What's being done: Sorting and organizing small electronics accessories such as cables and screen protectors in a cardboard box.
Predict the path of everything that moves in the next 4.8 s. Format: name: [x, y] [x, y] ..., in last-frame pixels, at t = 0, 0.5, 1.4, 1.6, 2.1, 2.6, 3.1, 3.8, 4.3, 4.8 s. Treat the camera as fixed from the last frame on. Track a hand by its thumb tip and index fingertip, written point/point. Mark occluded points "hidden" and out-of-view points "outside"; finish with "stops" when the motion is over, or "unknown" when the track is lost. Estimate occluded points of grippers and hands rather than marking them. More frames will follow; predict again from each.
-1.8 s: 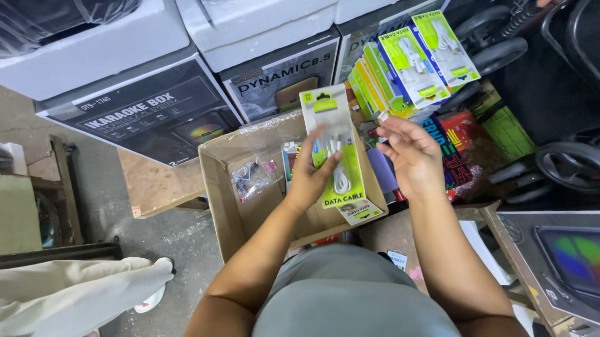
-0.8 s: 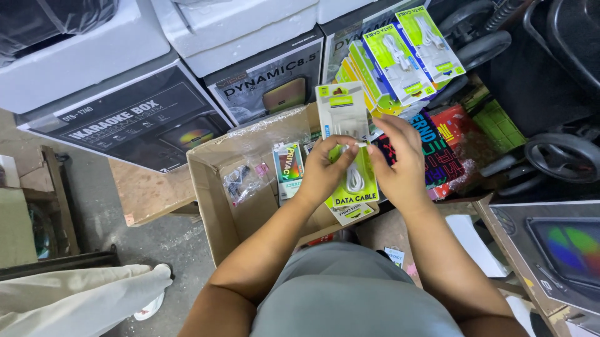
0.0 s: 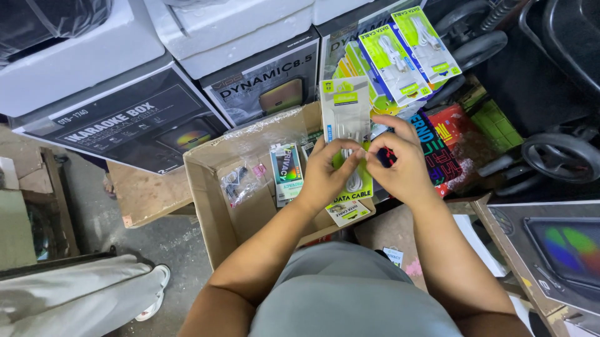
green data cable pack with blue label: [347, 139] [354, 142] [366, 133] [369, 129] [375, 124] [379, 122] [393, 122] [405, 119] [427, 106] [424, 134]
left hand: [360, 156]/[356, 147] [363, 154]/[354, 122] [369, 151]/[334, 104] [373, 148]/[340, 96] [377, 144]/[338, 93] [379, 143]/[343, 93] [391, 143]/[355, 92] [398, 142]/[365, 89] [412, 135]/[384, 80] [413, 152]/[408, 108]
right hand: [369, 159]/[374, 154] [378, 148]/[383, 146] [374, 131]/[382, 129] [377, 127]/[385, 125] [381, 123]/[390, 122] [385, 123]/[396, 120] [396, 121]/[405, 120] [404, 120]/[422, 110] [406, 113]/[441, 98] [435, 110]/[436, 95]

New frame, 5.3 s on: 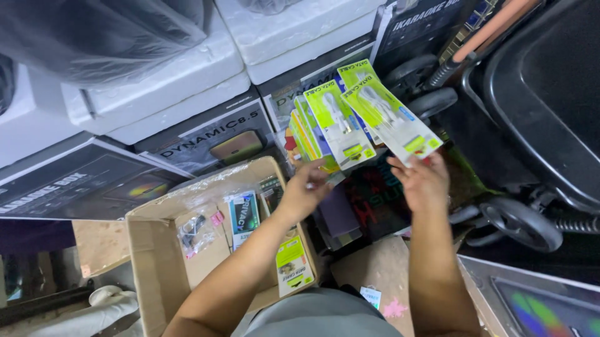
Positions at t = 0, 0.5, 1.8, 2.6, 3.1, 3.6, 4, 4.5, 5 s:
green data cable pack with blue label: [390, 120] [371, 97] [359, 134] stops
green data cable pack with red label: [292, 257] [292, 257] [292, 257] [286, 249] [279, 256] [276, 264] [275, 273] stops
clear plastic sheet with small white stickers: [211, 187] [211, 187] [211, 187] [211, 187] [220, 208] [243, 202] [223, 220] stops
left hand: [330, 188]/[324, 162] [353, 166]/[352, 131] [282, 255]/[291, 241] [275, 257]/[278, 255] [220, 219]/[218, 219] [234, 223]/[239, 220] [243, 229]/[238, 224] [247, 236]/[234, 221] [246, 232]/[233, 221]
right hand: [412, 158]/[418, 144] [385, 136]/[383, 145] [340, 219]/[337, 228] [273, 258]/[280, 238] [285, 251]/[283, 242] [272, 243]/[269, 240] [256, 235]/[256, 230] [247, 236]/[248, 226] [255, 230]/[259, 227]

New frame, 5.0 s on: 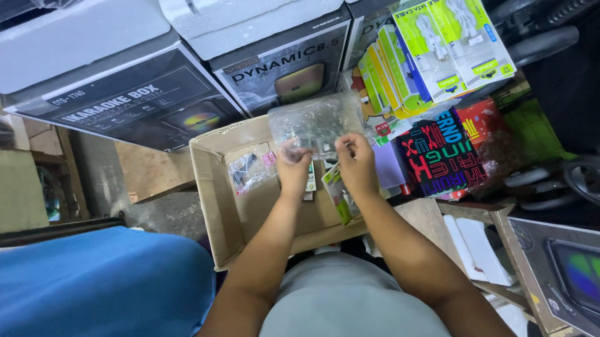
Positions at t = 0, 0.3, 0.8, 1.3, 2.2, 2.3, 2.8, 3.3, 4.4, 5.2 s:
green data cable pack with red label: [341, 195] [346, 187] [356, 178] [359, 168] [371, 163] [372, 164] [374, 168] [376, 174] [377, 176] [386, 160]
clear plastic sheet with small white stickers: [317, 124] [311, 130] [299, 119] stops
left hand: [310, 154]/[298, 141] [308, 174]/[296, 161] [358, 190]/[351, 154] [341, 154]/[351, 141] [354, 133]/[362, 132] [355, 135]/[363, 132] [354, 138]/[365, 138] [354, 144]/[369, 146] [359, 146]/[372, 151] [364, 151]/[375, 151]
right hand: [336, 144]/[340, 142] [356, 133]/[362, 132] [378, 120]/[384, 120] [390, 123]/[401, 112] [389, 152]/[406, 143] [387, 154]/[404, 145] [386, 172]/[390, 169] [389, 180]/[390, 175] [386, 184]/[386, 178] [389, 170]/[401, 164]

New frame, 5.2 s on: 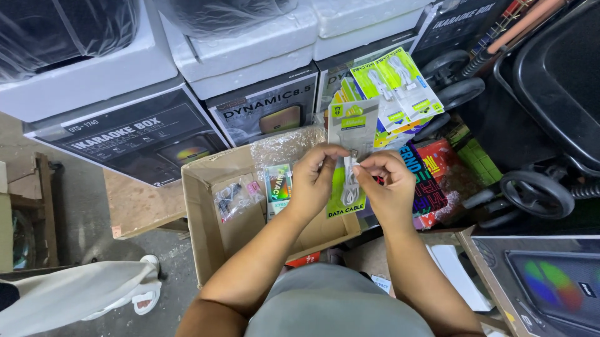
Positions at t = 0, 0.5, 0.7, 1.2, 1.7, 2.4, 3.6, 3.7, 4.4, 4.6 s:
green data cable pack with red label: [350, 157] [352, 158] [353, 158] [356, 160] [358, 160] [365, 161] [401, 122] [400, 109] [384, 83] [384, 81]
left hand: [334, 156]/[342, 154] [335, 156]/[346, 155] [336, 158]/[346, 155] [340, 156]/[349, 155] [364, 174]/[353, 154] [362, 172]/[359, 149] [399, 158]/[390, 142] [401, 139]/[393, 125] [391, 103]/[373, 87] [390, 103]/[377, 89]
right hand: [355, 171]/[363, 165] [359, 172]/[367, 168] [361, 171]/[367, 168] [363, 171]/[370, 169] [366, 173]/[372, 169] [374, 167]/[388, 158] [414, 155]/[414, 137] [408, 149]/[408, 131] [408, 95]/[415, 74] [419, 89]/[424, 76]

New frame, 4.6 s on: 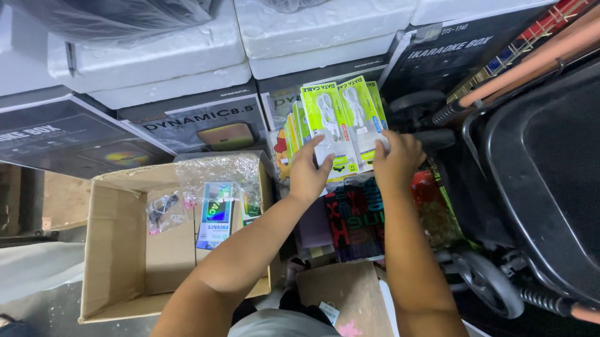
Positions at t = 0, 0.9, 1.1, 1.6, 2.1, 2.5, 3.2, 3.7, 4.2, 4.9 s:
green data cable pack with blue label: [362, 122] [372, 126] [372, 126] [362, 145] stops
green data cable pack with red label: [329, 130] [342, 132] [341, 131] [334, 146] stops
clear plastic sheet with small white stickers: [218, 179] [218, 179] [218, 179] [218, 179] [218, 179] [221, 196] [173, 208] [162, 207] [199, 192] [186, 193]
left hand: [331, 158]/[320, 137] [338, 160]/[333, 138] [345, 158]/[335, 135] [304, 184]/[293, 158] [216, 208]/[204, 210] [216, 211]/[221, 216] [203, 216]/[204, 215] [214, 214]/[212, 212] [214, 211]/[216, 201] [223, 222]/[222, 227]
right hand: [376, 144]/[383, 131] [390, 143]/[392, 136] [388, 146]/[395, 136] [382, 157]/[391, 149] [266, 230]/[267, 222] [216, 236]/[218, 230] [202, 228]/[198, 226] [201, 232]/[193, 230] [219, 227]/[218, 216] [226, 235]/[226, 215]

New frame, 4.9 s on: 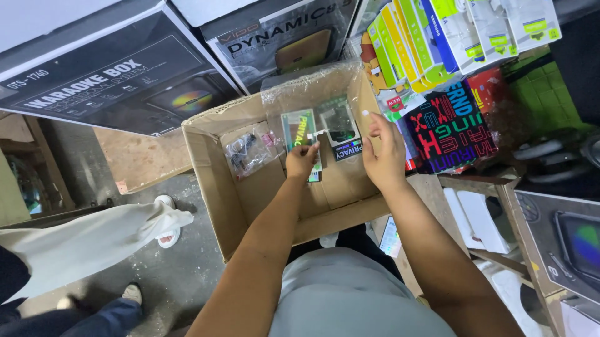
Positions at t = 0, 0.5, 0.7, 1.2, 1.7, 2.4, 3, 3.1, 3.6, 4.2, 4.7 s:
teal and white privacy screen protector pack: [301, 138] [301, 145] [297, 151] [294, 174] [328, 165] [366, 102] [419, 116] [431, 133] [430, 138] [439, 125] [444, 132]
left hand: [319, 143]/[314, 151] [317, 172]/[279, 146] [311, 175]/[284, 164] [276, 183]/[276, 162] [324, 158]/[302, 115] [356, 119]/[359, 105] [408, 135]/[420, 116] [438, 155]/[433, 133] [438, 147]/[424, 140] [436, 141]/[434, 134] [442, 151]/[446, 140]
right hand: [365, 140]/[373, 114] [360, 145]/[366, 118] [358, 148]/[365, 119] [340, 170]/[351, 136] [337, 169]/[383, 117] [455, 133]/[466, 94] [474, 145]/[468, 133] [470, 147]/[465, 142] [460, 149]/[462, 145] [445, 143]/[459, 136] [459, 140]/[474, 137]

